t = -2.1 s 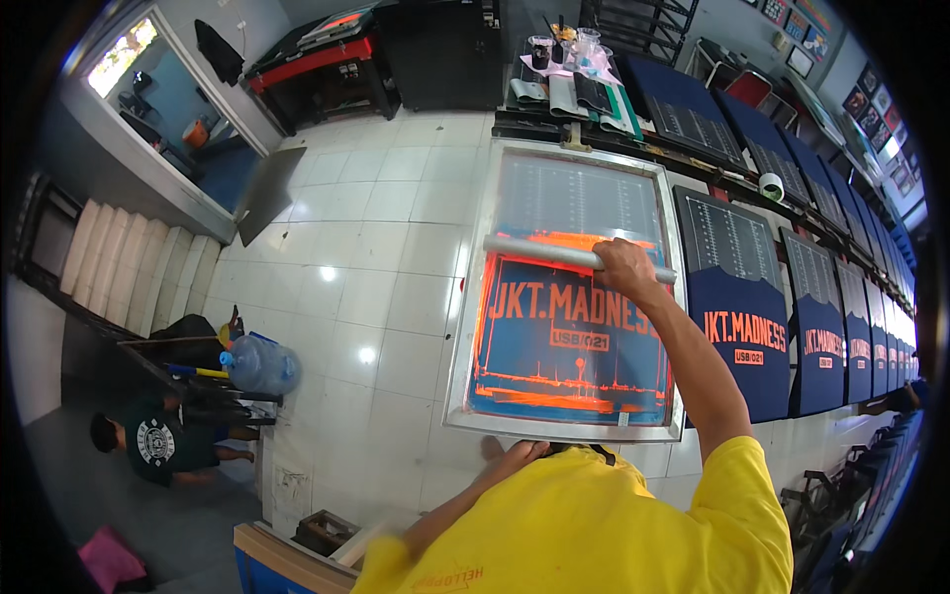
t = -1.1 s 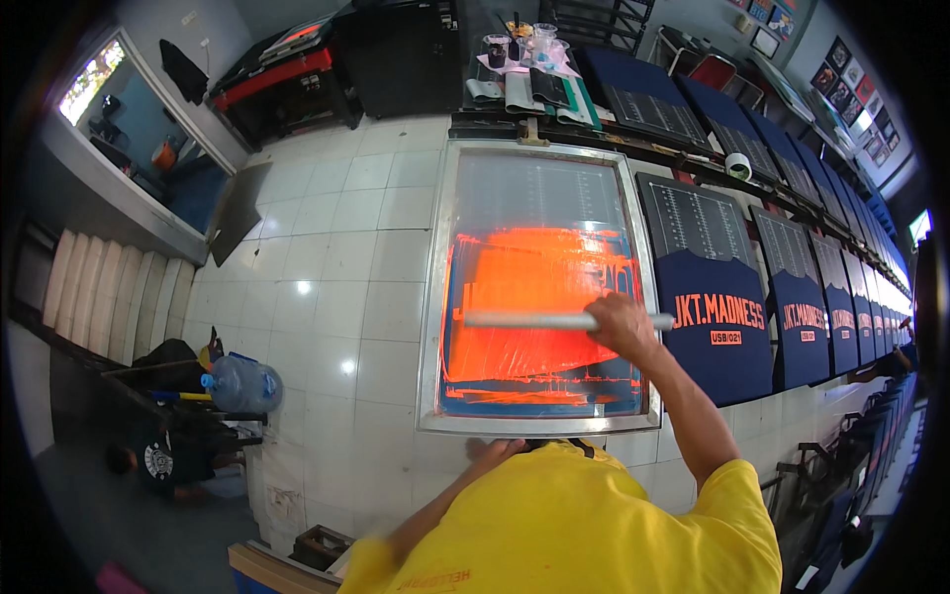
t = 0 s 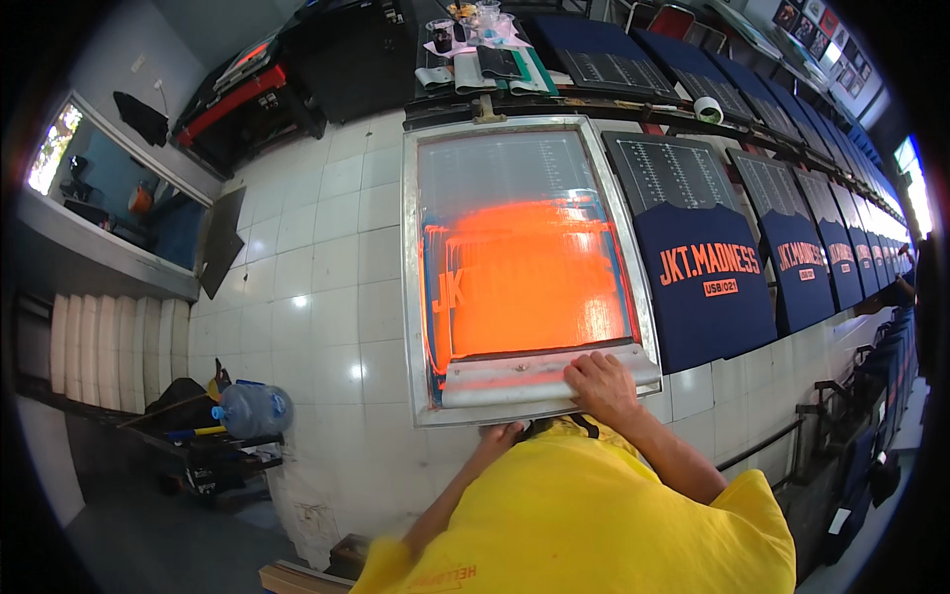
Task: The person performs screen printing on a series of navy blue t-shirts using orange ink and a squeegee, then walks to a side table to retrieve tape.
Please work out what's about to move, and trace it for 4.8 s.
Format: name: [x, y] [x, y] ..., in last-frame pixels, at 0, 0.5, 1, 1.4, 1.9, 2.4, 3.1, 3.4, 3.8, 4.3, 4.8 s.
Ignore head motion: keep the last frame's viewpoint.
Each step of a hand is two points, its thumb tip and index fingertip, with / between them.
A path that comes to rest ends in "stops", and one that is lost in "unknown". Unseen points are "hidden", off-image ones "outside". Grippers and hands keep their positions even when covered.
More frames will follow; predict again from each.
aluminium-handled squeegee: [546, 377] [543, 395] [543, 390] [543, 390] [543, 390] [543, 391] [544, 362] [550, 394] [544, 318] [533, 239] [532, 362]
left hand: [518, 423]/[523, 427] [520, 429]/[519, 426] [418, 419]/[422, 428] [399, 377]/[406, 384] [401, 372]/[402, 375] [461, 434]/[470, 403] [445, 380]/[455, 355] [459, 405]/[470, 390] [449, 340]/[461, 320] [443, 253]/[456, 237] [434, 381]/[447, 362]
right hand: [576, 387]/[575, 377] [563, 427]/[568, 391] [655, 340]/[655, 329] [651, 337]/[648, 329] [651, 335]/[647, 328] [635, 405]/[627, 378] [640, 363]/[638, 349] [642, 385]/[638, 376] [632, 312]/[628, 298] [614, 238]/[611, 228] [628, 363]/[620, 349]

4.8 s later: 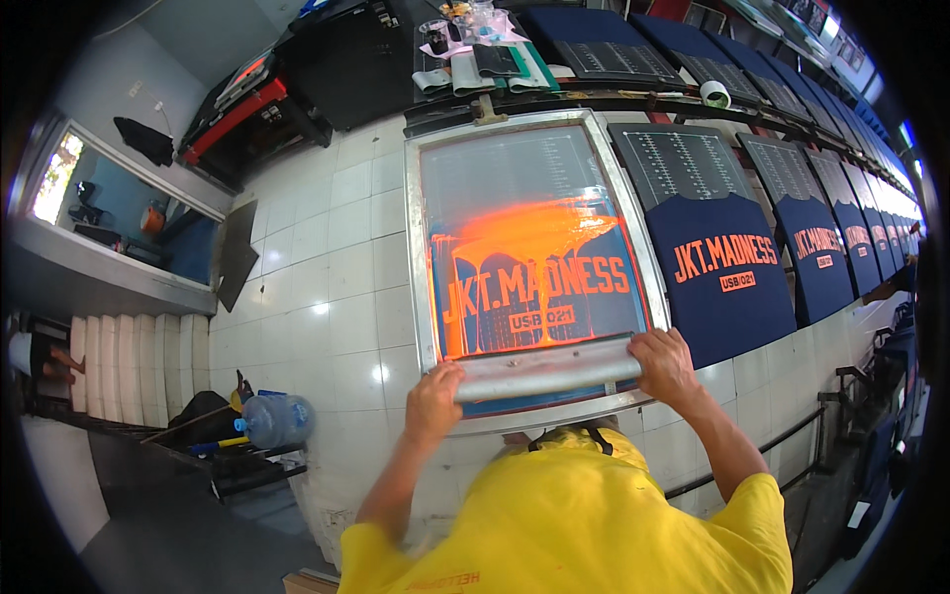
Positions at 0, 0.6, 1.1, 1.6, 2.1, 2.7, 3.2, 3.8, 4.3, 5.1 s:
aluminium-handled squeegee: [546, 370] [531, 311] [525, 254] [558, 390] [547, 308] [534, 269] [544, 392] [529, 270] [521, 236] [551, 393]
left hand: [447, 392]/[459, 374] [438, 326]/[449, 307] [431, 272]/[441, 254] [462, 407]/[475, 386] [452, 332]/[464, 310] [438, 292]/[450, 272] [453, 407]/[462, 391] [438, 292]/[447, 272] [425, 263]/[437, 249] [460, 423]/[470, 399]
right hand: [644, 367]/[635, 353] [628, 310]/[621, 302] [615, 252]/[611, 242] [653, 381]/[646, 368] [640, 298]/[634, 288] [625, 260]/[622, 251] [642, 379]/[635, 367] [619, 262]/[614, 251] [612, 227]/[612, 222] [643, 385]/[638, 374]

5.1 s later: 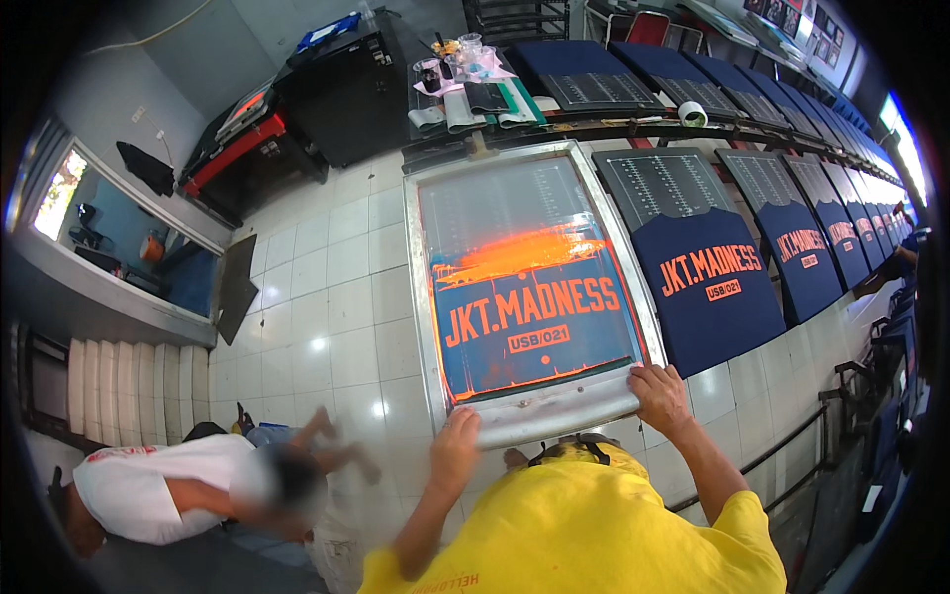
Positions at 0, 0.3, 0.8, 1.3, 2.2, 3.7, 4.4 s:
aluminium-handled squeegee: [552, 408] [552, 413] [550, 414] [550, 414] [550, 414] [541, 428] [427, 489]
metal screen printing frame with orange ink: [524, 288] [524, 288] [529, 286] [524, 285] [524, 286] [507, 283] [356, 358]
left hand: [466, 441]/[475, 417] [474, 453]/[482, 425] [434, 414]/[425, 399] [425, 409]/[423, 402] [419, 394]/[426, 409] [397, 412]/[402, 415] [279, 513]/[310, 515]
right hand: [640, 394]/[635, 384] [623, 428]/[629, 391] [663, 354]/[661, 344] [658, 348]/[654, 345] [658, 337]/[655, 337] [662, 341]/[653, 348] [498, 367]/[494, 361]

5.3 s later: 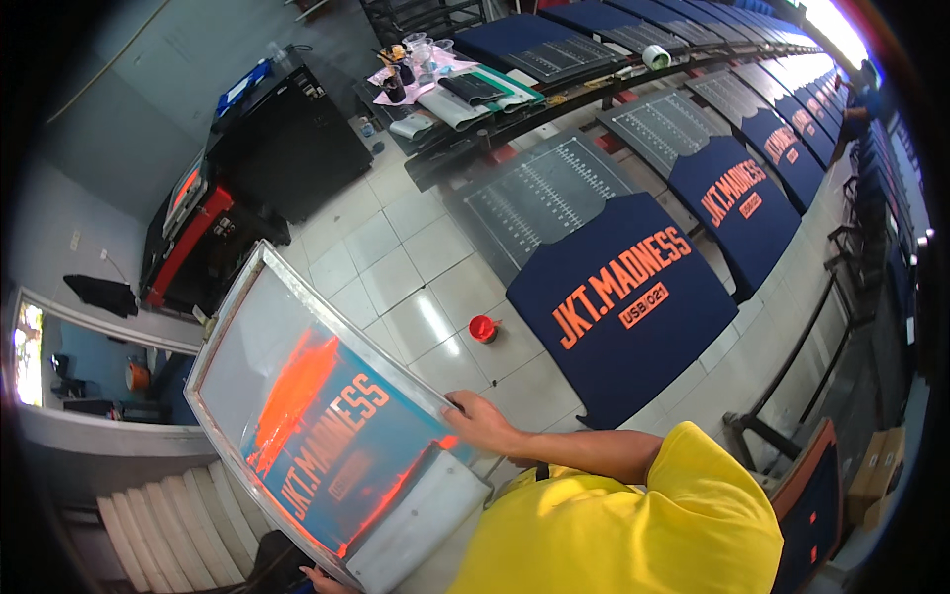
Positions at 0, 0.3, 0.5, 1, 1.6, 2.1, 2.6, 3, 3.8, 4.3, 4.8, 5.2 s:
aluminium-handled squeegee: [419, 523] [375, 501] [352, 481] [270, 365] [230, 247] [253, 170] [289, 105] [322, 77] [384, 52] [426, 41] [466, 40] [479, 41]
metal screen printing frame with orange ink: [324, 416] [303, 391] [286, 371] [244, 264] [246, 172] [285, 111] [332, 62] [369, 43] [434, 31] [484, 30] [521, 40] [528, 50]
left hand: [299, 568]/[322, 554] [261, 537]/[281, 525] [241, 511]/[258, 500] [183, 385]/[202, 382] [182, 241]/[193, 245] [217, 156]/[223, 162] [270, 86]/[273, 92] [320, 54]/[320, 61] [391, 32]/[391, 38] [447, 23]/[447, 28] [508, 28]/[508, 31] [529, 33]/[526, 39]
right hand: [445, 410]/[448, 402] [412, 395]/[419, 390] [389, 374]/[398, 372] [330, 270]/[339, 273] [302, 193]/[308, 201] [319, 146]/[323, 150] [350, 101]/[353, 104] [365, 83]/[369, 87] [416, 66]/[420, 71] [442, 62]/[446, 68] [455, 63]/[458, 70] [456, 72]/[455, 75]

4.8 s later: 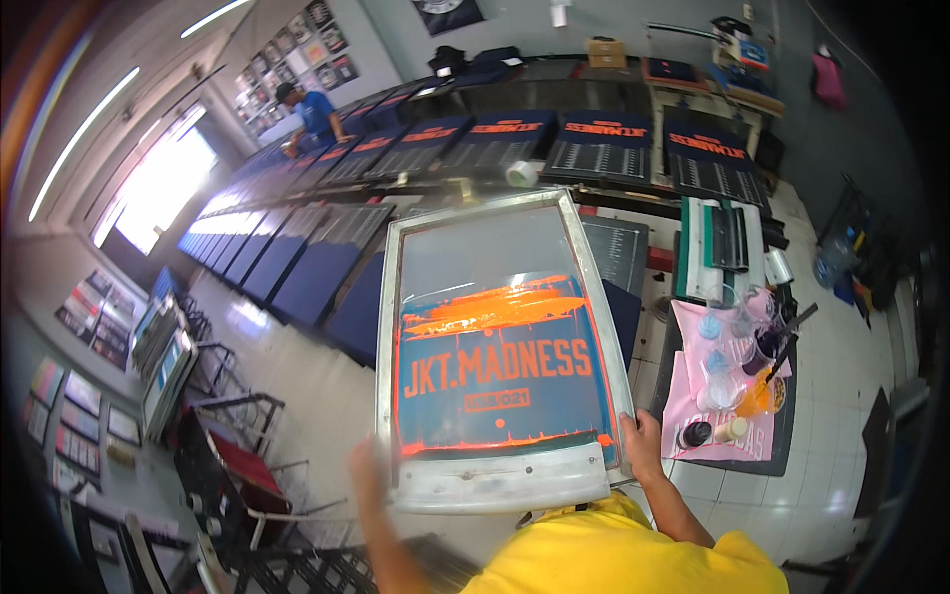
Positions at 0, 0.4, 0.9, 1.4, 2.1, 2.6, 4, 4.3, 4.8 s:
aluminium-handled squeegee: [502, 478] [507, 438] [519, 434] [519, 411] stops
metal screen printing frame with orange ink: [494, 342] [528, 315] [560, 323] [564, 312] [564, 308] [566, 312] [581, 320] [574, 330] [573, 330]
left hand: [373, 445]/[377, 447] [401, 385]/[408, 396] [430, 363]/[432, 382] [443, 348]/[443, 365] [446, 342]/[443, 360] [450, 348]/[453, 360] [471, 245]/[484, 244] [519, 185]/[527, 189] [535, 168]/[534, 168]
right hand: [623, 418]/[620, 416] [634, 407]/[629, 416] [654, 431]/[647, 439] [655, 415]/[648, 427] [657, 415]/[650, 426] [654, 417]/[646, 426] [672, 409]/[676, 407] [661, 420]/[663, 422] [655, 430]/[662, 432]

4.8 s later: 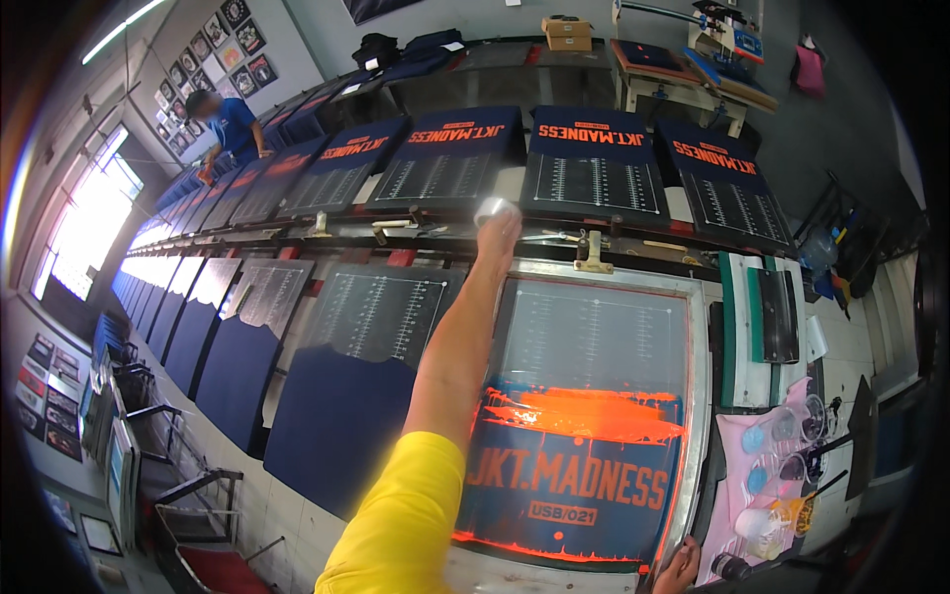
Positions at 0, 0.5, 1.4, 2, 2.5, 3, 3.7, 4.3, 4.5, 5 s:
white tape roll with green core: [497, 215] [326, 318] outside outside outside outside outside outside outside outside
left hand: [510, 210]/[505, 205] [318, 337]/[321, 339] outside outside [188, 592]/[182, 587] [121, 552]/[114, 546] outside outside outside outside
right hand: [684, 549]/[688, 542] [686, 547]/[699, 532] [258, 478]/[257, 465] [259, 496]/[257, 486] [268, 515]/[266, 504] [305, 507]/[306, 498] [297, 513]/[300, 504] [290, 519]/[293, 511] [293, 521]/[292, 515] [299, 530]/[294, 525]

